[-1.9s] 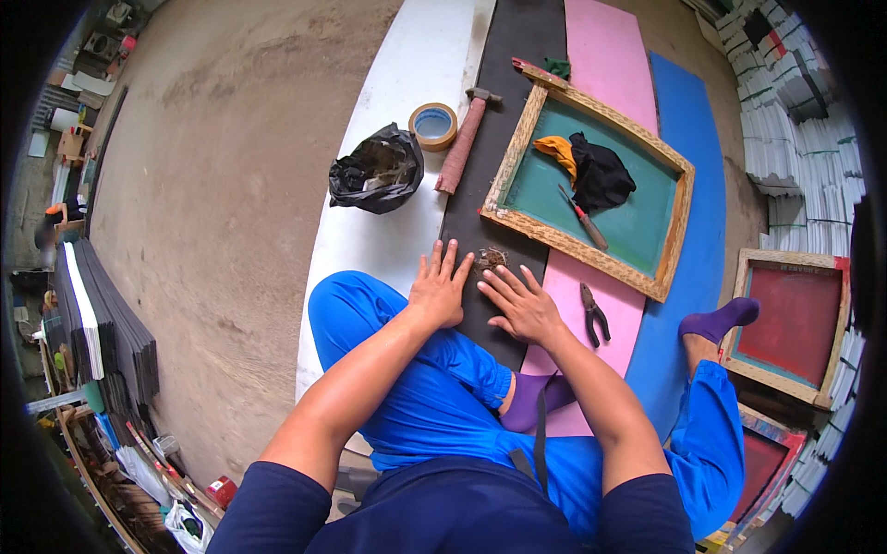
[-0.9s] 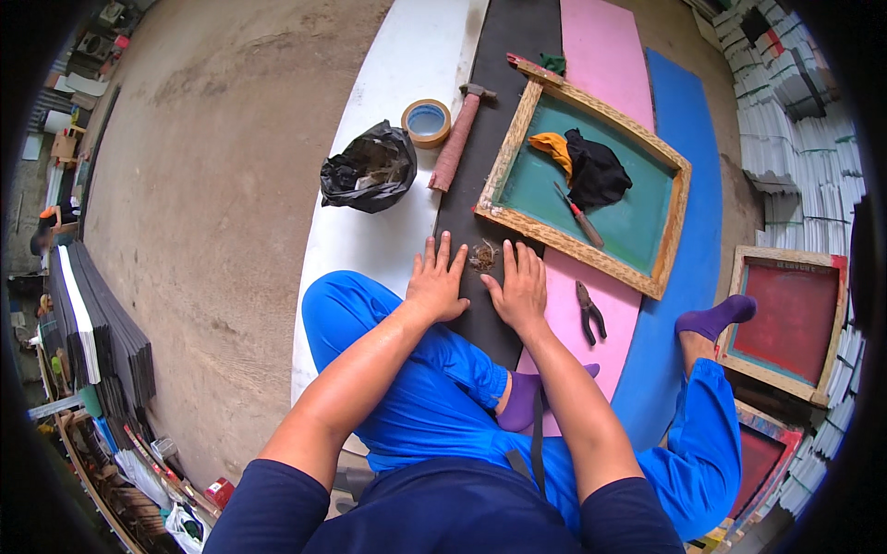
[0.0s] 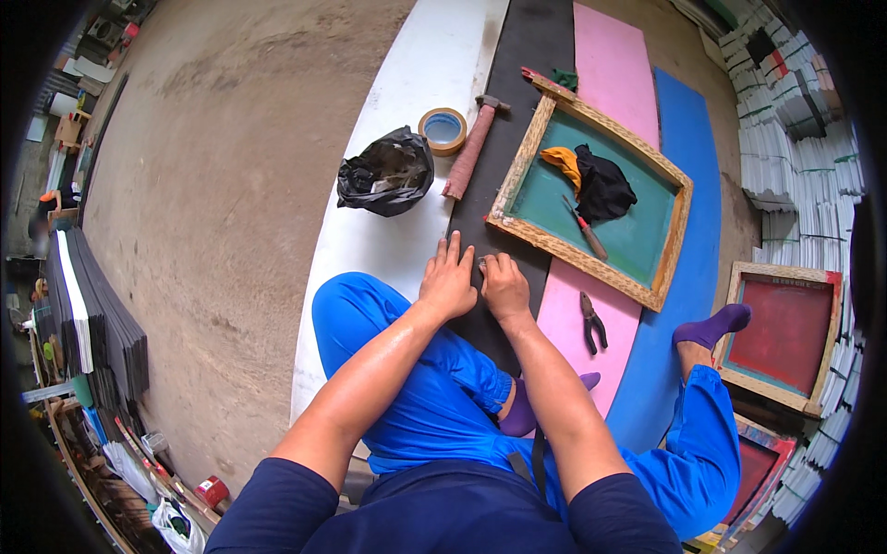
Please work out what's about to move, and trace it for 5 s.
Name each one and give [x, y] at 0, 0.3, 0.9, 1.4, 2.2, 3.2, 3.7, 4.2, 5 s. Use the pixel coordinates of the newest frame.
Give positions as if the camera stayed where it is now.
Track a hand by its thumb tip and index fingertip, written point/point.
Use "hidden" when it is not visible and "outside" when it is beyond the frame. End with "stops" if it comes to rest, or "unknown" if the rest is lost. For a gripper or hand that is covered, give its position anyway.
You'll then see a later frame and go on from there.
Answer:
small pile of rusty staples and debris: [484, 263] [490, 259] [462, 211] [401, 167] hidden [493, 267] stops
left hand: [465, 287]/[468, 246] [469, 271]/[461, 238] [397, 198]/[409, 213] [409, 213]/[417, 217] [445, 258]/[448, 240] [435, 255]/[433, 257] [431, 248]/[430, 246] [483, 271]/[480, 269] [461, 284]/[475, 252]
right hand: [484, 269]/[488, 263] [490, 261]/[493, 256] [459, 202]/[458, 205] [399, 167]/[399, 159] [502, 263]/[491, 246] [505, 277]/[508, 255] [496, 268]/[503, 243] [498, 316]/[500, 290] [494, 294]/[506, 269]

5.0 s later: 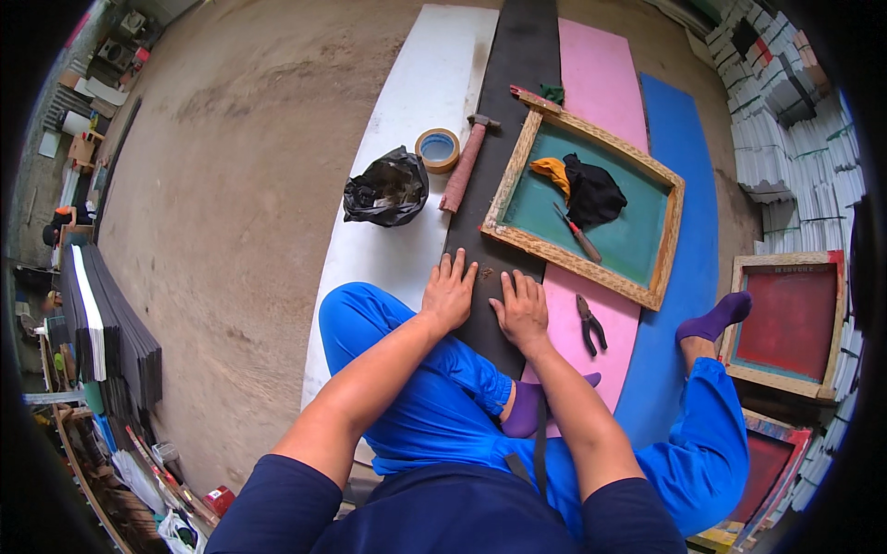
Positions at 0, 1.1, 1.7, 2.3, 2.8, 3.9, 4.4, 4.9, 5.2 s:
small pile of rusty staples and debris: [488, 273] [481, 273] [494, 263] [401, 184] [409, 194] hidden hidden hidden hidden
left hand: [461, 294]/[473, 262] [468, 277]/[474, 262] [431, 222]/[437, 237] [415, 224]/[421, 231] [415, 222]/[423, 232] unknown
right hand: [493, 302]/[503, 277] [485, 273]/[490, 271] [486, 252]/[491, 256] [398, 184]/[408, 177] [419, 199]/[410, 187] [491, 287]/[499, 267] [478, 277]/[490, 265] [482, 271]/[486, 270] [484, 269]/[491, 266]

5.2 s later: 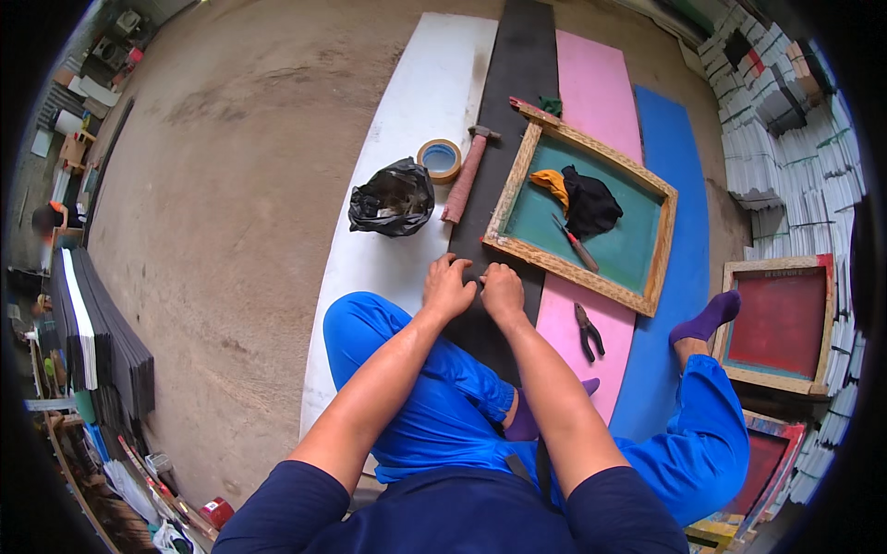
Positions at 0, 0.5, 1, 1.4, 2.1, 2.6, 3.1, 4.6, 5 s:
left hand: [470, 282]/[467, 262] [418, 231]/[405, 219] [428, 235]/[421, 224] [480, 301]/[480, 263] [471, 292]/[470, 263] [468, 288]/[469, 265] [466, 273]/[460, 251] [483, 305]/[473, 266] [479, 313]/[477, 270]
right hand: [484, 278]/[490, 276] [428, 207]/[433, 207] [432, 204]/[424, 194] [502, 311]/[506, 290] [489, 287]/[485, 269] [487, 282]/[490, 278] [494, 272]/[501, 271] [495, 296]/[505, 270] [484, 303]/[494, 275]

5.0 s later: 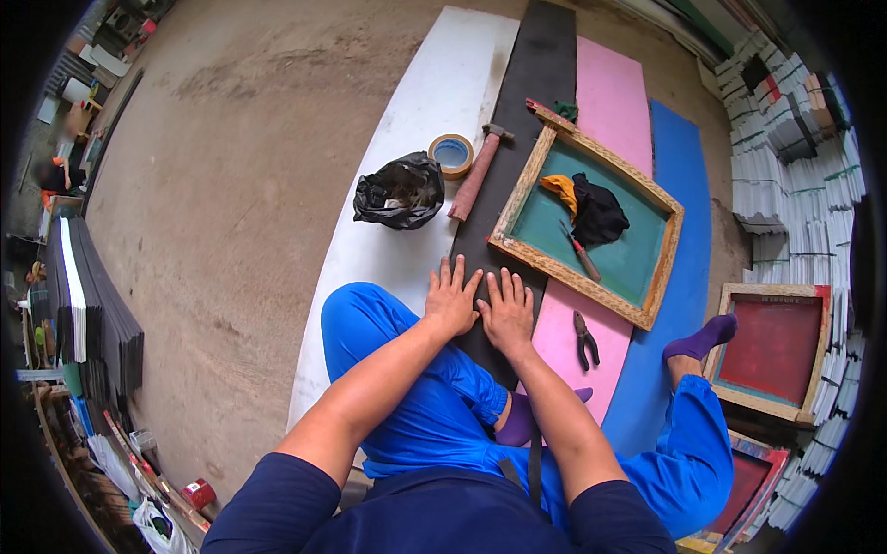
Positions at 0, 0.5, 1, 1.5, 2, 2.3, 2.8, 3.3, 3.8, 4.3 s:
wooden screen-printing frame with green mesh: [590, 224] [590, 224] [590, 224] [590, 224] [590, 224] [590, 224] [592, 221] [593, 224] [589, 239] [588, 250]
red-handled screwdriver: [581, 253] [581, 253] [581, 253] [581, 253] [581, 253] [581, 253] [574, 248] [596, 275] [584, 291] [578, 300]
left hand: [478, 313]/[480, 269] [476, 296]/[463, 253] [472, 286]/[459, 252] [466, 261]/[453, 240] [402, 222]/[416, 216] [388, 216]/[434, 208] [490, 244]/[481, 233] [493, 233]/[485, 231] [486, 244]/[483, 237] [488, 248]/[482, 244]
right hand: [484, 303]/[497, 275] [484, 288]/[494, 266] [484, 277]/[487, 275] [484, 263]/[492, 263] [417, 192]/[421, 188] [452, 249]/[457, 225] [570, 252]/[586, 246] [590, 279]/[600, 274] [578, 295]/[587, 292] [573, 306]/[583, 303]

